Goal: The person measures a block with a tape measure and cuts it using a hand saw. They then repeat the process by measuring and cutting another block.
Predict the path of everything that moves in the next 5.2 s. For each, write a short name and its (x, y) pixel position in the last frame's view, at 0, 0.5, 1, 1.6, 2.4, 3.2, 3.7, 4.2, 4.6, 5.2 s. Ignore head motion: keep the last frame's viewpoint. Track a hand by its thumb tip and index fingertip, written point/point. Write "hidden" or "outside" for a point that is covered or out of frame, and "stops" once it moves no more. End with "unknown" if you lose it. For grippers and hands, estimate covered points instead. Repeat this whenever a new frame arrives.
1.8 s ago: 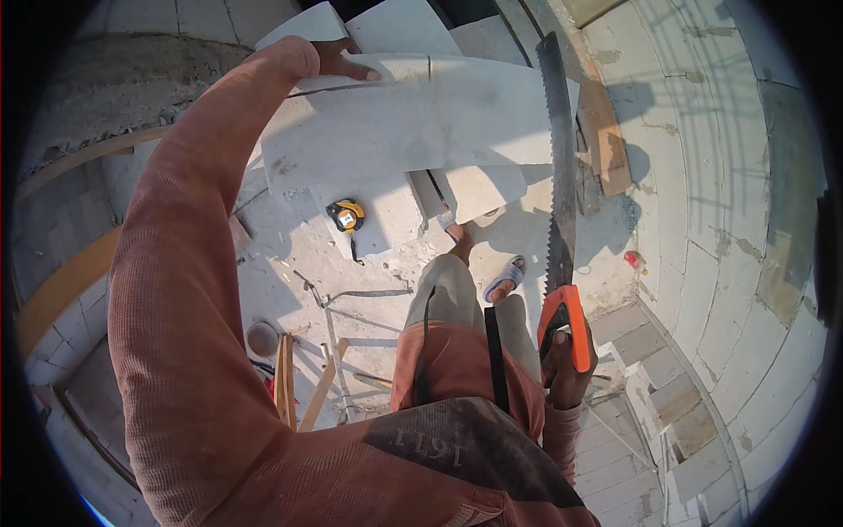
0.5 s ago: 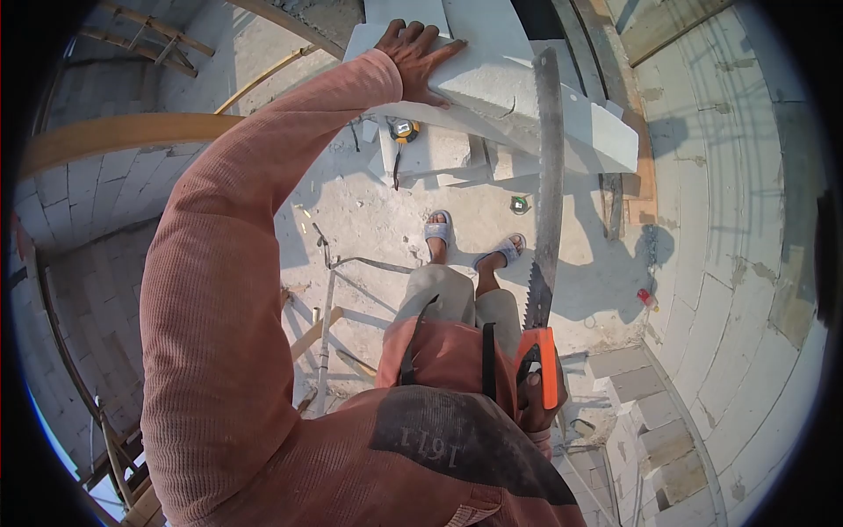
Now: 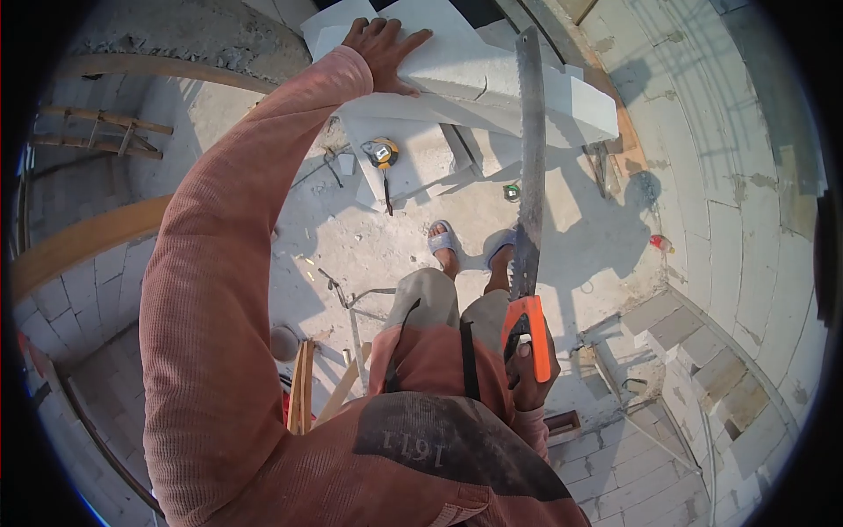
hand saw with orange handle: (531, 217) (504, 123) (499, 171) (501, 186) (504, 115) (497, 203) (495, 203) (492, 210) (499, 110) (495, 144)
left hand: (405, 94)/(428, 34) (454, 61)/(423, 29) (464, 56)/(447, 37) (464, 57)/(446, 36) (463, 53)/(447, 32) (465, 55)/(447, 37) (467, 51)/(447, 35) (468, 55)/(447, 38) (468, 54)/(447, 37) (465, 49)/(445, 31)
right hand: (523, 342)/(534, 318) (500, 214)/(506, 199) (487, 289)/(505, 260) (493, 290)/(509, 259) (497, 206)/(508, 175) (481, 320)/(501, 289) (482, 321)/(499, 293) (478, 318)/(494, 290) (485, 204)/(499, 174) (482, 244)/(501, 212)

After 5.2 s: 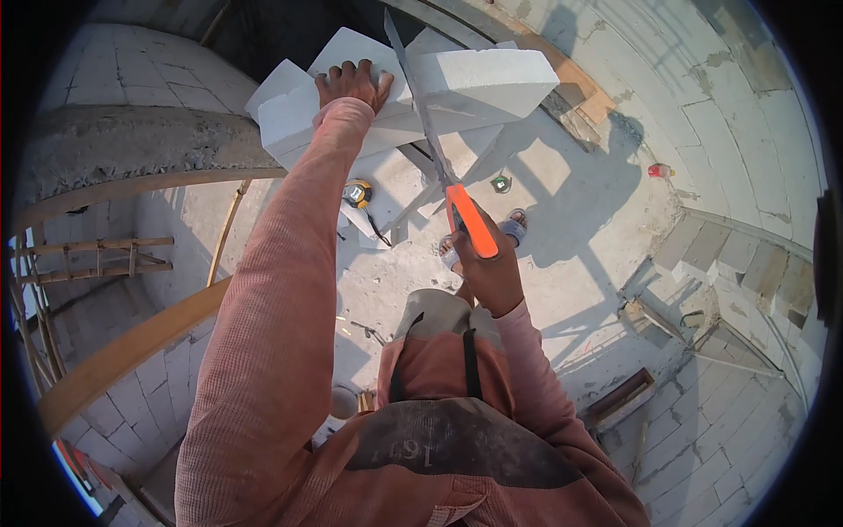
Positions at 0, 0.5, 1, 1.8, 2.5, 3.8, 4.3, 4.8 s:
hand saw with orange handle: (432, 142) (428, 129) (428, 121) (449, 194) (418, 102) (449, 195) (442, 180) (433, 156)
right hand: (458, 237)/(465, 200) (450, 216)/(453, 186) (450, 202)/(453, 174) (481, 303)/(484, 274) (438, 172)/(440, 143) (475, 302)/(482, 272) (468, 282)/(472, 254) (458, 252)/(462, 225)

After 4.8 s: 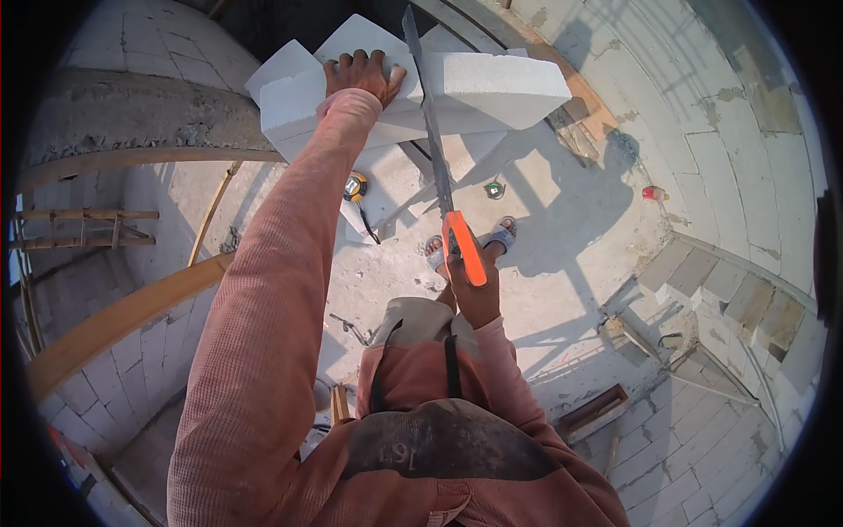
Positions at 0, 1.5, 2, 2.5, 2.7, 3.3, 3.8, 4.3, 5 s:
hand saw with orange handle: (437, 158) (431, 114) (442, 155) (452, 172) (431, 101) (434, 133) (431, 144) (446, 158) (426, 85)
right hand: (453, 260)/(459, 232) (451, 190)/(457, 164) (468, 257)/(470, 233) (487, 279)/(485, 252) (451, 168)/(450, 171) (450, 209)/(455, 186) (444, 228)/(452, 199) (473, 245)/(474, 226) (455, 121)/(473, 128)

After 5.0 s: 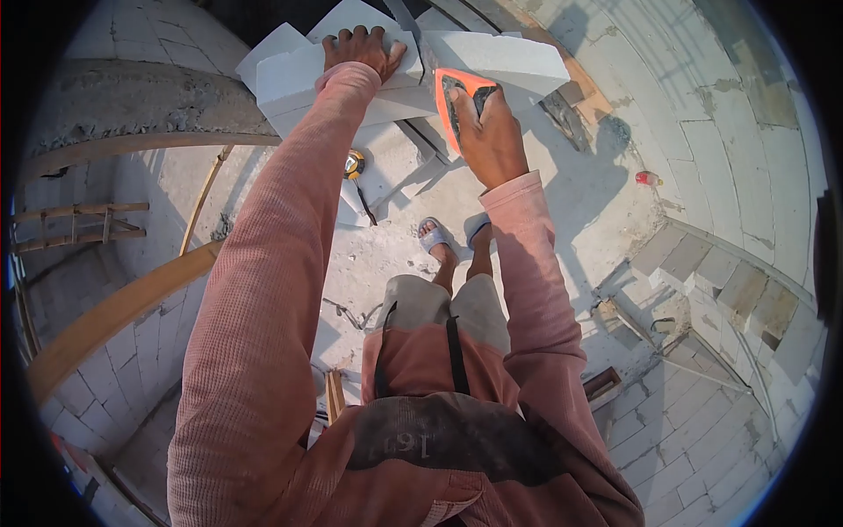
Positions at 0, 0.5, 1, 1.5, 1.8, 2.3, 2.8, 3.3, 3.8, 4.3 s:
hand saw with orange handle: (428, 61) (431, 72) (430, 80) (478, 210) (578, 237) (613, 168) (589, 75) (574, 88) (585, 210) (555, 294)
large white concrete block: (411, 75) (414, 74) (413, 76) (413, 76) (420, 73) (422, 64) (421, 71) (432, 67) (511, 136) (553, 246)
left hand: (399, 47)/(379, 35) (403, 44)/(381, 33) (397, 46)/(376, 32) (397, 48)/(376, 33) (396, 50)/(376, 31) (245, 123)/(216, 83) (284, 149)/(285, 124) (286, 148)/(288, 115) (356, 86)/(357, 51) (537, 236)/(584, 184)
right hand: (457, 97)/(475, 104) (456, 127)/(472, 122) (447, 142)/(462, 132) (513, 352)/(529, 328) (589, 385)/(598, 365) (627, 201)/(623, 207) (574, 74)/(593, 77) (571, 69)/(573, 74) (582, 209)/(584, 214) (545, 287)/(544, 292)

